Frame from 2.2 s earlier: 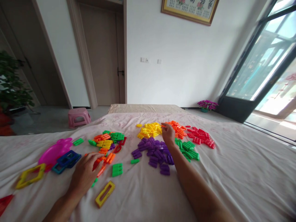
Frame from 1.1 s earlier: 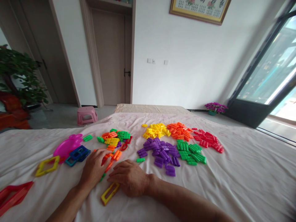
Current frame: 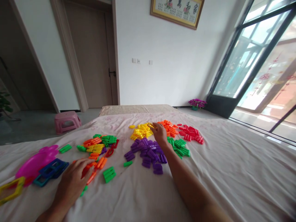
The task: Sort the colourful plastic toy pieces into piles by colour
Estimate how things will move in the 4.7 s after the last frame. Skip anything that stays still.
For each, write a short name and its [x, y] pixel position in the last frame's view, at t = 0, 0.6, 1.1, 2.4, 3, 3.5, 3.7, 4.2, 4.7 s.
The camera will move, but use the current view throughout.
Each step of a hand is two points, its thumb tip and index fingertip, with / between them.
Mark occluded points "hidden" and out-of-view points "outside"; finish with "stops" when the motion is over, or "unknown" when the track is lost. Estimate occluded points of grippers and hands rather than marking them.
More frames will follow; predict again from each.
yellow rectangular frame: [151, 126] [131, 135] [115, 168] hidden [116, 168] stops
orange ribbed block: [92, 177] [92, 177] [92, 177] [106, 168] [148, 127] [156, 125] hidden hidden hidden
left hand: [92, 167]/[93, 162] [91, 166]/[93, 162] [92, 166]/[93, 161] [102, 167]/[105, 162] [83, 164]/[86, 159] [80, 164]/[82, 160] [83, 166]/[83, 161] [96, 168]/[93, 163] [95, 167]/[93, 155]
right hand: [151, 127]/[152, 123] [132, 139]/[131, 132] [117, 164]/[111, 164] [109, 168]/[105, 163] [150, 128]/[149, 126] [156, 128]/[155, 123] [147, 130]/[144, 127] [135, 140]/[128, 140] [131, 146]/[125, 147]

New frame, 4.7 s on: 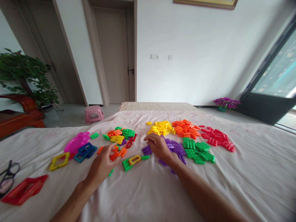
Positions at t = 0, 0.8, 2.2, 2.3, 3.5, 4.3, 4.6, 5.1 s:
orange ribbed block: [123, 152] [123, 152] [123, 152] [123, 152] [124, 152] [133, 154] [156, 129] [176, 125]
left hand: [118, 155]/[116, 145] [130, 162]/[127, 147] [118, 152]/[115, 142] [120, 152]/[116, 142] [121, 155]/[119, 152] [127, 157]/[127, 154] [99, 147]/[99, 145] [104, 149]/[102, 145]
right hand: [149, 142]/[143, 142] [131, 165]/[123, 161] [164, 130]/[161, 128] [153, 136]/[149, 134] unknown

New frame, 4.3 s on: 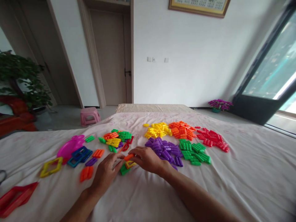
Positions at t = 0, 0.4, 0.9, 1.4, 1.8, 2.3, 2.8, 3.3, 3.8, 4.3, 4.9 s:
orange ribbed block: [98, 154] [98, 154] [98, 152] [104, 150] [125, 159] [126, 162] [127, 160] [129, 156] stops
orange ribbed block: [86, 174] [86, 174] [86, 174] [86, 174] [86, 174] [97, 165] [106, 158] [121, 157] [125, 157] stops
orange ribbed block: [129, 157] [153, 131] [172, 126] hidden hidden hidden hidden hidden hidden hidden hidden
left hand: [123, 160]/[123, 157] [95, 151]/[95, 148] [100, 153]/[98, 148] [105, 148]/[103, 143] [126, 161]/[125, 149] [96, 167]/[96, 163] [109, 162]/[113, 156] [125, 159]/[124, 155] [127, 161]/[125, 159] [128, 162]/[125, 161] [128, 163]/[127, 162]
right hand: [131, 158]/[128, 156] [155, 132]/[154, 131] [173, 129]/[172, 125] [143, 143]/[138, 141] [127, 164]/[123, 162] [130, 161]/[127, 161] [128, 159]/[127, 159] [129, 158]/[127, 161] [131, 155]/[127, 159] stops

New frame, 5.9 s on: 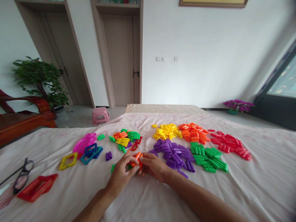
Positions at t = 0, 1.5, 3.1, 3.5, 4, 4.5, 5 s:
orange ribbed block: [118, 136] [118, 136] [118, 136] [118, 136] [123, 136] [138, 148] [163, 131]
yellow ribbed block: hidden hidden hidden [125, 142] [125, 142] [126, 150] [126, 160]
left hand: [137, 165]/[137, 166] [133, 161]/[131, 152] [130, 161]/[133, 154] [123, 145]/[122, 136] [126, 137]/[122, 136] [137, 151]/[137, 148] [131, 144]/[131, 146]
right hand: [139, 158]/[137, 162] [182, 127]/[180, 124] [189, 126]/[188, 122] [143, 158]/[135, 158] [142, 163]/[136, 165] [142, 155]/[141, 143] [160, 131]/[159, 136]

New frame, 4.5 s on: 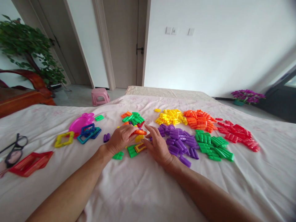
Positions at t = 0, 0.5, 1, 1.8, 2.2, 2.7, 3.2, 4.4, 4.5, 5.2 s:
wide green ribbed block: [133, 151] [133, 151] [133, 151] [133, 151] [133, 151] [133, 151] [133, 151] [133, 151] [133, 151] [132, 142]
orange ribbed block: [140, 132] [174, 114] hidden hidden hidden hidden hidden hidden hidden hidden
orange ribbed block: hidden [129, 135] [129, 123] [121, 117] [120, 119] [112, 132] [118, 141] [120, 135] stops
yellow ribbed block: [139, 138] [141, 142] [141, 142] [141, 142] [136, 141] [139, 138] [140, 136] [169, 111] hidden hidden
yellow ribbed block: [126, 134] [127, 143] [129, 137] stops
left hand: [139, 134]/[139, 132] [133, 127]/[132, 129] [130, 122]/[129, 118] [120, 120]/[118, 116] [120, 122]/[118, 117] [112, 132]/[113, 129] [128, 160]/[120, 135] [115, 135]/[117, 132] [113, 133]/[116, 131] [114, 135]/[116, 133]
right hand: [144, 139]/[144, 127] [167, 115]/[165, 120] [179, 114]/[180, 111] [147, 147]/[139, 142] [139, 147]/[137, 142] [142, 142]/[142, 140] [144, 141]/[144, 140] [176, 112]/[173, 110] [165, 119]/[161, 119] [131, 149]/[132, 137]

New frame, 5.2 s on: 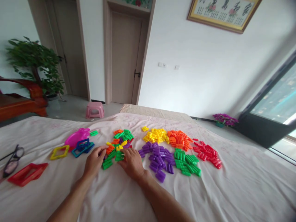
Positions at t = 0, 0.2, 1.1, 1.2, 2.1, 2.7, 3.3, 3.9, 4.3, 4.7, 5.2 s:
wide green ribbed block: [119, 157] [133, 146] [178, 157] [179, 158] hidden hidden hidden hidden hidden hidden hidden
small green peg: [138, 160] [138, 160] [138, 160] [138, 160] [138, 160] [149, 149] hidden hidden hidden hidden hidden
yellow ribbed block: [119, 147] [119, 147] [119, 147] [119, 147] [119, 147] [119, 147] [119, 147] [119, 147] [119, 153] [129, 143] [143, 137]
right hand: [118, 163]/[120, 152] [132, 151]/[134, 143] [177, 166]/[173, 154] [179, 166]/[175, 155] [139, 164]/[140, 162] [149, 151]/[148, 148] [171, 146]/[169, 145] [121, 154]/[120, 150] [120, 157]/[120, 152] [132, 146]/[131, 142] [142, 138]/[141, 135]

